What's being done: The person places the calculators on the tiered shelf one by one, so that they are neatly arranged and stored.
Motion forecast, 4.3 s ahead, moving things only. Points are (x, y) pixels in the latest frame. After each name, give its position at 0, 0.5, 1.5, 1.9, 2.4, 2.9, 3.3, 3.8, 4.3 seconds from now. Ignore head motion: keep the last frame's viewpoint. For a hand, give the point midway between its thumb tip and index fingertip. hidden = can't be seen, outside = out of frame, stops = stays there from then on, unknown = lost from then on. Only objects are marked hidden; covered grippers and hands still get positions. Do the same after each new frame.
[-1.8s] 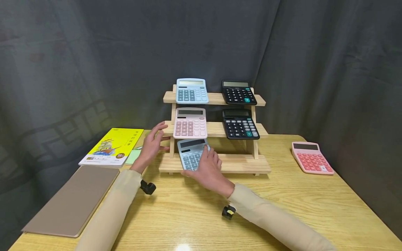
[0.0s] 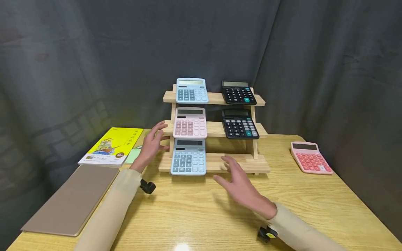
pink calculator with bright pink keys: (310, 158) (310, 158) (310, 158) (309, 157) (306, 159) (298, 160) (287, 164) (257, 168) (244, 162)
right hand: (221, 166) (282, 162) (316, 165) (314, 163) (312, 164) (307, 166) (298, 172) (266, 175) (252, 169)

